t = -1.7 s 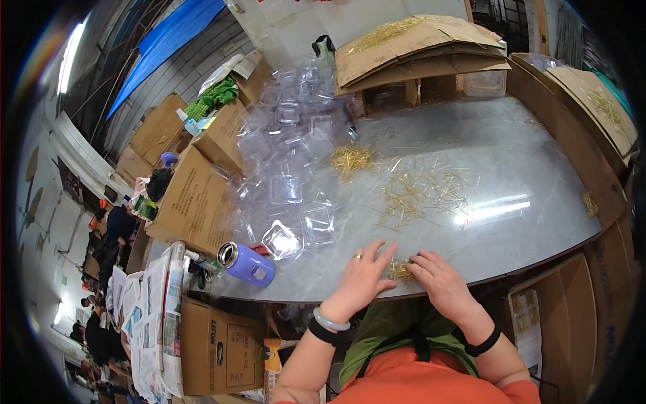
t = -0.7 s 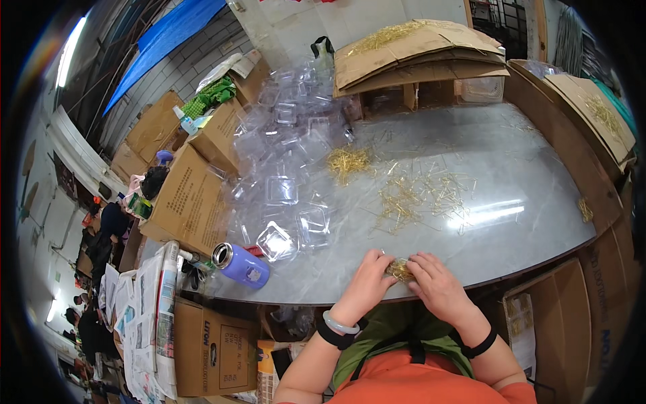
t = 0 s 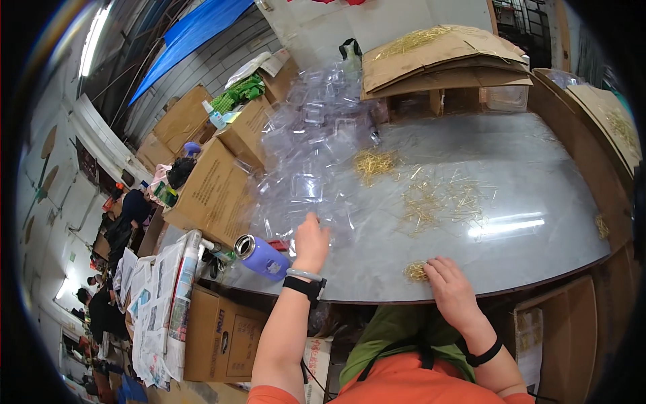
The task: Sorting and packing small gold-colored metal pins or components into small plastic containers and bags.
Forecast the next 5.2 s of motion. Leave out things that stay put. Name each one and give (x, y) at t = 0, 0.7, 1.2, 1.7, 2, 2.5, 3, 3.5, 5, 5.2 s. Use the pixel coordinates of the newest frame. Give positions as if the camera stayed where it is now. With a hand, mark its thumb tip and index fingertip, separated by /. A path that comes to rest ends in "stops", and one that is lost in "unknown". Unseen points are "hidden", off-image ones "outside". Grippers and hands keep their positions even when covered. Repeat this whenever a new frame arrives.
small bundle of gold pins: (416, 272) (416, 272) (413, 273) (382, 318) (382, 314) (403, 283) (414, 274) stops
clear plastic clamshell box: (313, 224) (350, 261) (397, 320) (386, 322) (386, 314) (406, 285) (415, 277) stops
empty clear plastic clamshell box: (338, 219) (359, 211) (360, 229) stops
left hand: (327, 227)/(314, 221) (345, 260)/(338, 249) (386, 322)/(393, 317) (387, 331)/(399, 317) (388, 329)/(387, 301) (408, 292)/(400, 260) (413, 291)/(406, 263) (419, 293)/(404, 261) (419, 295)/(409, 268) (420, 294)/(409, 267)
right hand: (437, 284)/(428, 266) (440, 282)/(432, 264) (437, 284)/(428, 267) (409, 333)/(394, 315) (408, 328)/(395, 310) (421, 287)/(410, 273) (430, 290)/(432, 264) (438, 274)/(439, 266) (519, 325)/(526, 328) (525, 320)/(526, 329)

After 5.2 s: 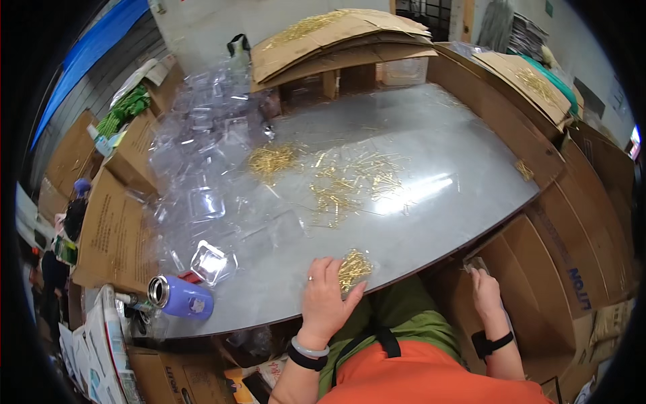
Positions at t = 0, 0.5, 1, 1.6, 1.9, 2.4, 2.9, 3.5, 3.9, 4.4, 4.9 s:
right hand: (473, 270)/(476, 278) (400, 283)/(405, 278) (374, 274)/(376, 270) (374, 263)/(360, 251) (370, 250)/(362, 239) (368, 287)/(370, 278) (362, 234)/(361, 227) (351, 233)/(350, 224) (350, 224)/(348, 217) (367, 250)/(364, 239) (363, 234)/(361, 224)

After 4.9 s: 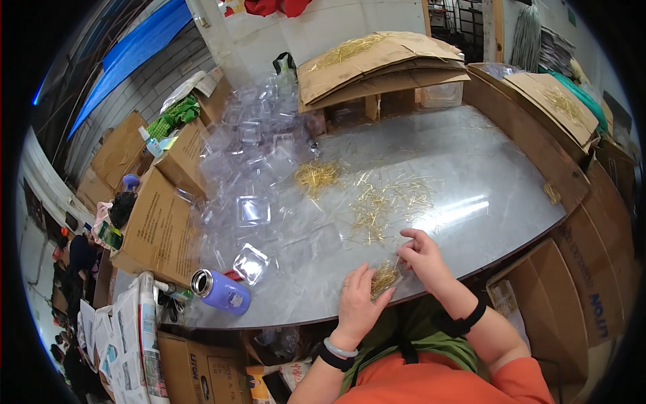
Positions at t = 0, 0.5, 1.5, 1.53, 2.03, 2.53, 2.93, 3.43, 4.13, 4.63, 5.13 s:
small bundle of gold pins: (384, 278) (384, 279) (383, 285) (384, 285) (382, 285) (378, 285) (377, 282) (374, 287) (392, 275) (398, 279) (402, 282)
clear plastic clamshell box: (385, 278) (385, 280) (385, 285) (385, 284) (383, 285) (378, 285) (377, 282) (374, 287) (393, 277) (398, 279) (403, 282)
left hand: (391, 291)/(373, 270) (391, 291)/(373, 267) (391, 297)/(377, 270) (391, 297)/(377, 271) (390, 297)/(374, 266) (386, 298)/(373, 267) (387, 294)/(371, 262) (374, 299)/(360, 253) (385, 295)/(365, 264) (401, 295)/(391, 263) (404, 304)/(394, 265)
right hand: (398, 250)/(397, 240) (403, 277)/(401, 266) (392, 286)/(390, 264) (392, 286)/(391, 264) (396, 280)/(397, 259) (391, 280)/(389, 269) (382, 275)/(384, 257) (373, 308)/(374, 266) (394, 296)/(395, 261) (414, 272)/(414, 262) (422, 280)/(417, 272)

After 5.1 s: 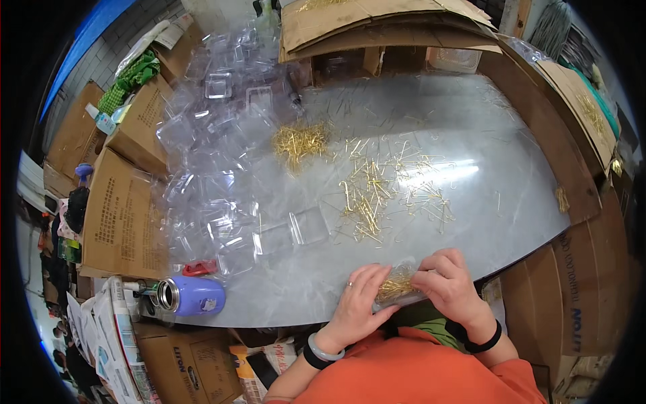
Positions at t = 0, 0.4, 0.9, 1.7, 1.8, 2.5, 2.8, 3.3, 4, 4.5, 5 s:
left hand: (395, 306)/(388, 266) (394, 306)/(389, 275) (396, 302)/(383, 270) (401, 304)/(388, 273) (401, 302)/(388, 273) (401, 301)/(388, 272) (400, 300)/(388, 271) (392, 296)/(384, 266) (354, 294)/(360, 262) (392, 291)/(384, 262) (388, 290)/(387, 262)
right hand: (418, 286)/(415, 279) (406, 290)/(409, 265) (401, 297)/(403, 278) (402, 297)/(404, 266) (407, 296)/(413, 264) (408, 282)/(412, 269) (402, 277)/(411, 252) (396, 307)/(403, 272) (388, 297)/(392, 268) (405, 297)/(415, 259) (409, 285)/(415, 255)

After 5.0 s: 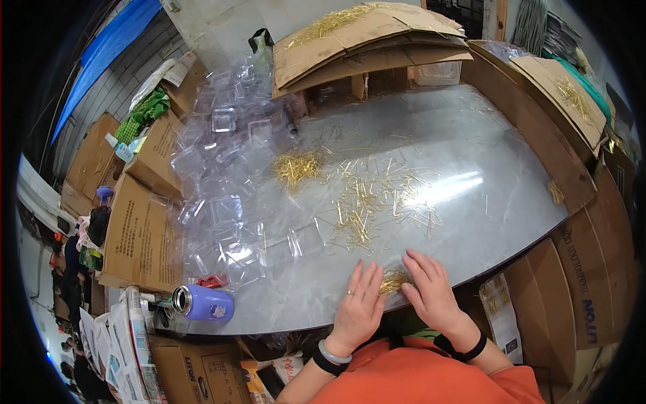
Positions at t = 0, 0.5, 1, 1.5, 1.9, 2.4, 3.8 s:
small bundle of gold pins: (393, 283) (399, 288) (333, 271) (317, 272) stops
clear plastic clamshell box: (393, 283) (399, 289) (333, 271) (317, 272) stops
loose handful of gold pins: hidden (413, 197) (420, 190) (434, 239) (413, 250) (415, 259) (396, 272)
left hand: (383, 295)/(379, 268) (396, 306)/(395, 277) (333, 292)/(326, 268) (376, 310)/(378, 287) (391, 295)/(381, 268) (384, 293)/(377, 273) (397, 284)/(391, 261)
right hand: (402, 289)/(404, 260) (401, 287)/(401, 254) (407, 219)/(406, 183) (422, 259)/(422, 225) (411, 269)/(409, 244) (450, 233)/(467, 207) (407, 236)/(400, 226)

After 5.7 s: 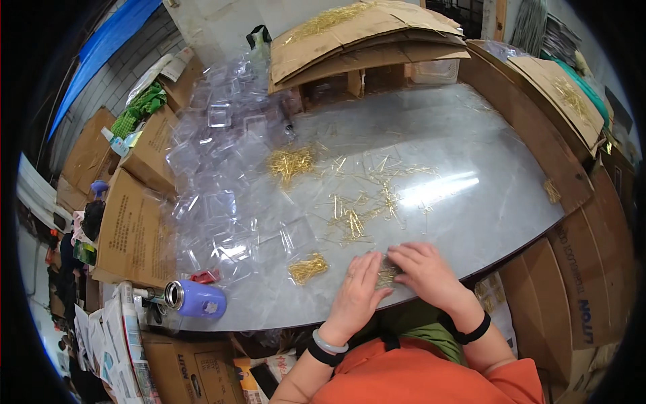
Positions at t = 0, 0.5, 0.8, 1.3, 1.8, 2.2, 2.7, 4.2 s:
loose handful of gold pins: (387, 274) (384, 272) (373, 273) (375, 275) (385, 276) (387, 271) (385, 277) (371, 279)
left hand: (387, 288)/(380, 256) (382, 280)/(380, 254) (365, 275)/(355, 244) (359, 301)/(354, 290) (383, 284)/(377, 258) (382, 281)/(377, 256) (377, 294)/(371, 264) (315, 292)/(312, 280)
right hand: (399, 278)/(391, 257) (389, 286)/(385, 254) (381, 294)/(376, 261) (390, 285)/(387, 270) (391, 281)/(386, 266) (395, 278)/(389, 266) (400, 287)/(393, 259) (394, 285)/(384, 270)

